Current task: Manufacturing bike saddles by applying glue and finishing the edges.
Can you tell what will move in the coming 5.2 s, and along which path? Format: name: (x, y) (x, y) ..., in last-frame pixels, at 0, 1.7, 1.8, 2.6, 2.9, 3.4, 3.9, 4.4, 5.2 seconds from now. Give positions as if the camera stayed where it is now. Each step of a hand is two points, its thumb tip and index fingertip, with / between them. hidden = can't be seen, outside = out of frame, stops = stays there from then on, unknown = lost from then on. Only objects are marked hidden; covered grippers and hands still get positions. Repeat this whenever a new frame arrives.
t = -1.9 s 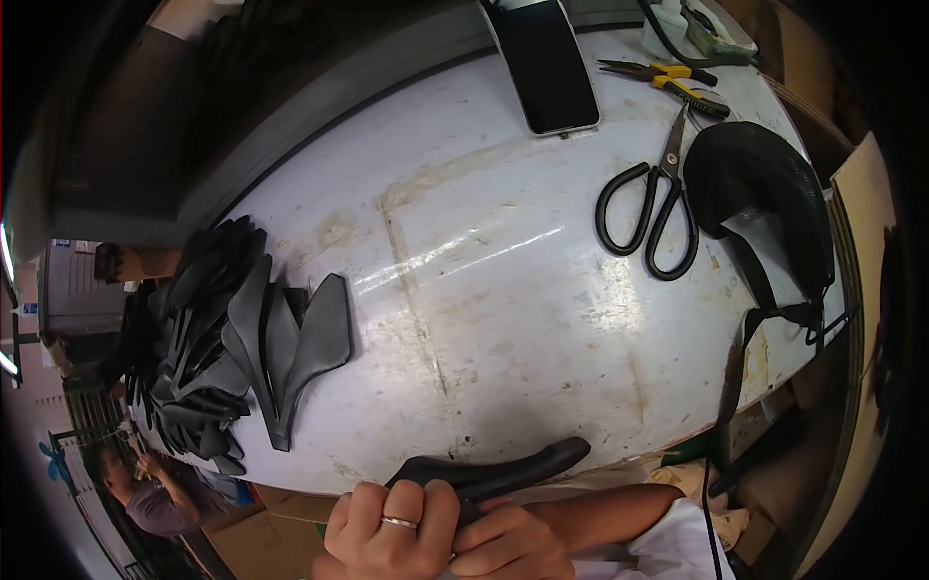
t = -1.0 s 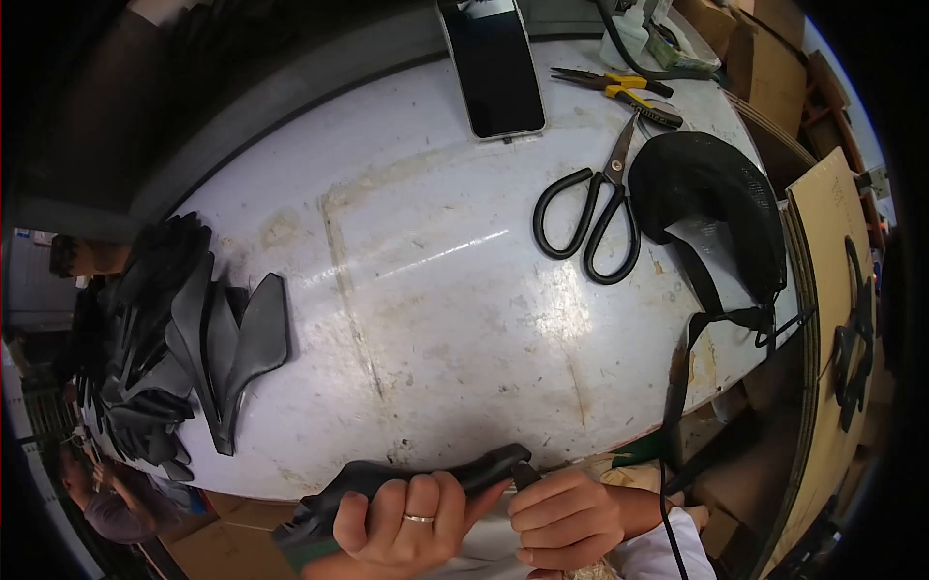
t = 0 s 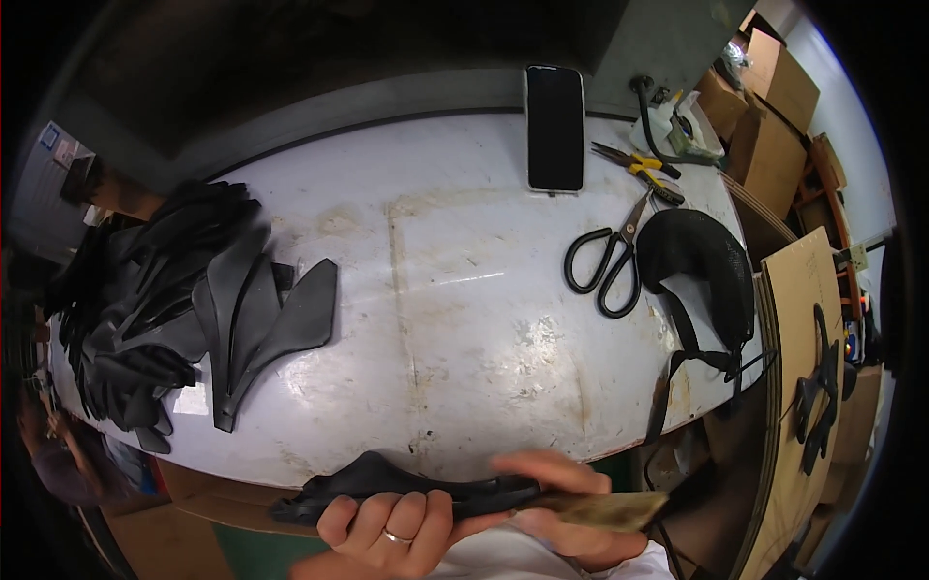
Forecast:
black covered bike saddle: (406, 489) (400, 494) (403, 479) (482, 493) (484, 492) (486, 493) (485, 498) (482, 496) (483, 506)
tape-wrapped scraper knife: (602, 509) hidden (564, 525) hidden hidden hidden hidden hidden (515, 516)
left hand: (490, 508)/(430, 510) (283, 469)/(333, 485) (274, 442)/(325, 441) (472, 493)/(473, 459) (469, 501)/(475, 468) (475, 509)/(472, 471) (465, 509)/(468, 474) (458, 500)/(461, 473) (470, 504)/(454, 477)
right hand: (529, 513)/(524, 466) (492, 537)/(485, 521) (512, 508)/(511, 483) outside/(483, 579) (453, 575)/(479, 579) outside outside outside outside

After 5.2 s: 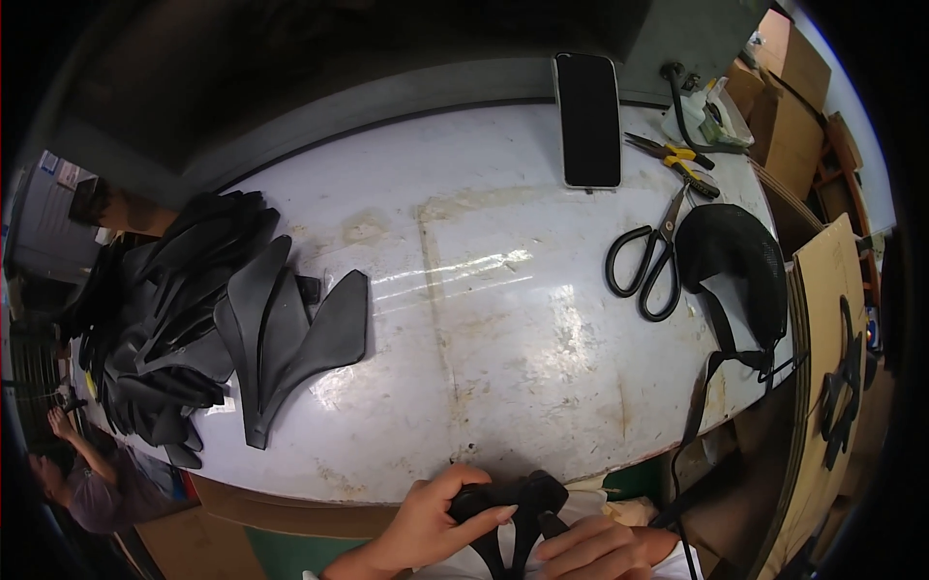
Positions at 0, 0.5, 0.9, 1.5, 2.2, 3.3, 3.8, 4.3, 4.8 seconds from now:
black covered bike saddle: (520, 515) (540, 510) (548, 516) (549, 521) (551, 521) (544, 519) (547, 523) (550, 520) (527, 524)
tape-wrapped scraper knife: (553, 528) hidden hidden hidden (552, 554) (521, 548) (506, 555) (572, 553) (653, 539)
left hand: (508, 514)/(491, 487) (533, 527)/(502, 508) (545, 541)/(528, 528) (539, 548)/(525, 530) (540, 549)/(500, 543) (534, 549)/(493, 541) (529, 548)/(497, 543) (527, 550)/(511, 534) (517, 564)/(517, 539)
right hand: outside outside outside outside outside outside outside outside (575, 557)/(573, 492)

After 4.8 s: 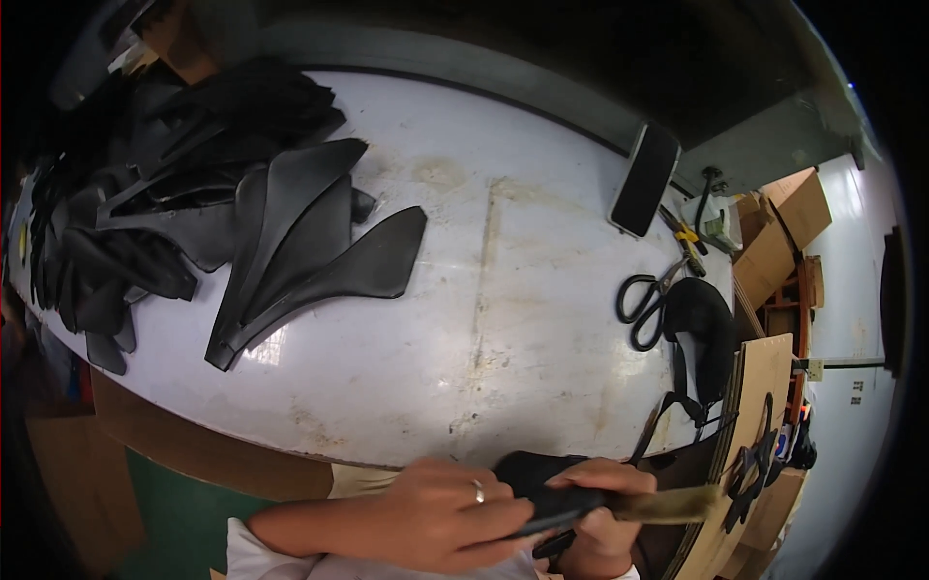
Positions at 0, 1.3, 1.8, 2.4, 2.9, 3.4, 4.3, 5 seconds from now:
black covered bike saddle: (540, 496) (527, 489) (527, 484) (522, 477) (521, 481) (472, 506) (540, 443) (574, 425)
tape-wrapped scraper knife: (660, 506) hidden (542, 524) (554, 515) (552, 511) (540, 505) (482, 557) (512, 552)
left hand: (521, 538)/(528, 511) (542, 537)/(554, 477) (519, 520)/(536, 471) (524, 520)/(531, 471) (520, 524)/(527, 473) (414, 579)/(445, 521) (489, 543)/(500, 486) (523, 531)/(547, 453)
right hand: (596, 523)/(582, 469) outside/(591, 564) outside outside outside outside outside outside

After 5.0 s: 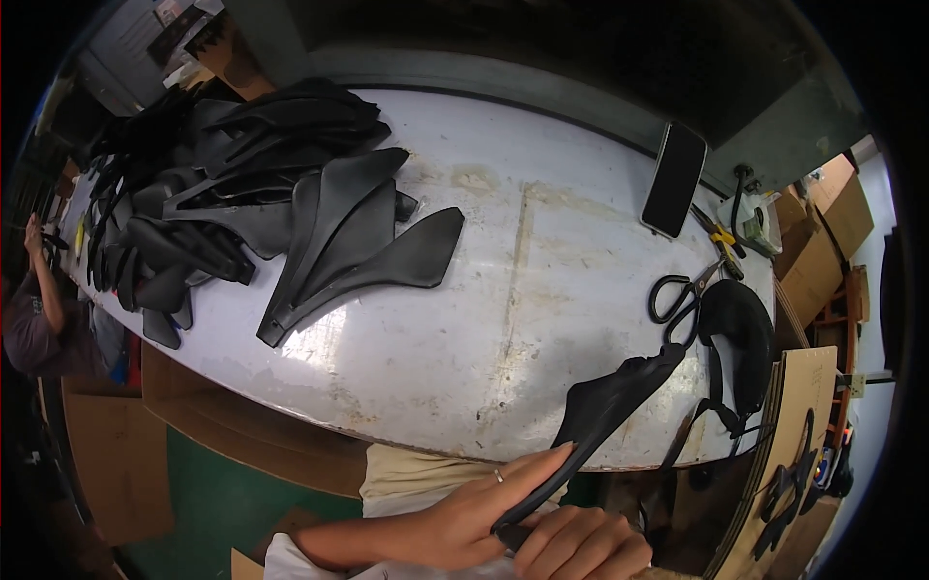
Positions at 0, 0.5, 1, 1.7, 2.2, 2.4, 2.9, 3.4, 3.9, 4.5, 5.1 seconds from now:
black covered bike saddle: (595, 418) (571, 457) (482, 510) (507, 482) (499, 485) (496, 487) (487, 491) (478, 487) (477, 483) (467, 502) (455, 421)
tape-wrapped scraper knife: (517, 539) (637, 518) (625, 497) (522, 477) (528, 486) (522, 475) (527, 469) (543, 464) (574, 484) (617, 370) (617, 370)
left hand: (536, 524)/(566, 442) (498, 548)/(536, 483) (432, 530)/(437, 493) (533, 491)/(538, 462) (518, 488)/(531, 468) (514, 488)/(529, 472) (505, 495)/(522, 478) (493, 492)/(514, 474) (504, 475)/(517, 474) (262, 504)/(365, 524) (495, 467)/(443, 385)
right hand: outside outside/(629, 544) outside/(689, 545) outside/(544, 570) outside/(575, 569) outside/(550, 567) (560, 577)/(555, 568) (589, 571)/(579, 552) outside/(588, 562) (497, 508)/(501, 466) (517, 465)/(531, 449)

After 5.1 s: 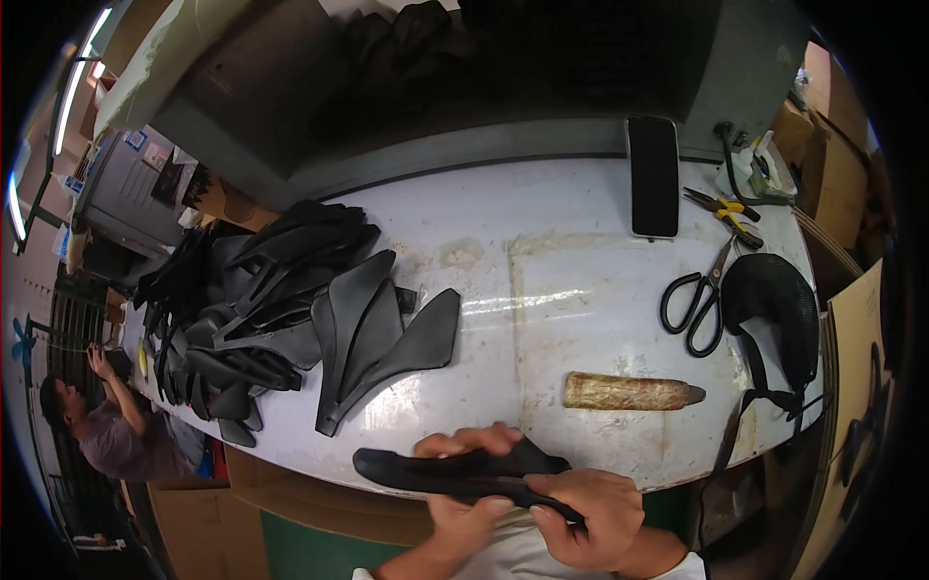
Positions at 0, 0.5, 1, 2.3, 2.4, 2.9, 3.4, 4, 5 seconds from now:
black covered bike saddle: (472, 477) (468, 500) (539, 490) hidden hidden hidden hidden hidden hidden
black V-shaped saddle cover: (377, 348) (377, 348) (377, 348) (540, 350) (544, 351) (462, 343) (423, 301) stops
black V-shaped saddle cover: (377, 325) (377, 325) (377, 325) (534, 362) (536, 360) (551, 341) (666, 334) (612, 174) hidden
black V-shaped saddle cover: hidden hidden hidden hidden hidden hidden (366, 101) (379, 140) (484, 297)
left hand: (510, 510)/(460, 449) (452, 514)/(465, 471) (532, 494)/(496, 455) (503, 404)/(493, 371) (507, 404)/(495, 365) (458, 378)/(474, 366) (431, 120)/(426, 105) (323, 140)/(330, 122) (486, 312)/(508, 325)
right hand: (533, 506)/(545, 491) (522, 526)/(533, 504) (533, 531)/(541, 478) (577, 441)/(575, 399) (577, 441)/(574, 403) (596, 437)/(594, 399) (720, 383)/(718, 364) (722, 231)/(696, 225) (426, 61)/(423, 37)

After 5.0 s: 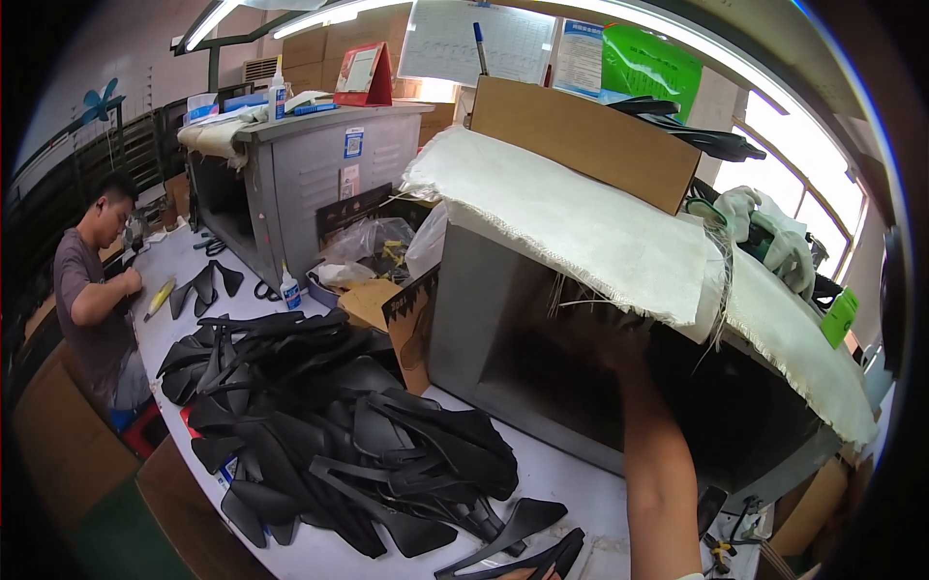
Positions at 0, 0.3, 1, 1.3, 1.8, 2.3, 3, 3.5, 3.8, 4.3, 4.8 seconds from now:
black V-shaped saddle cover: (549, 560) (526, 571) outside outside outside outside outside outside outside outside outside
left hand: (541, 569)/outside (529, 568)/(547, 579) outside outside outside outside outside outside outside outside outside
right hand: (590, 335)/(600, 310) (640, 338)/(637, 330) outside outside outside outside outside outside outside outside outside

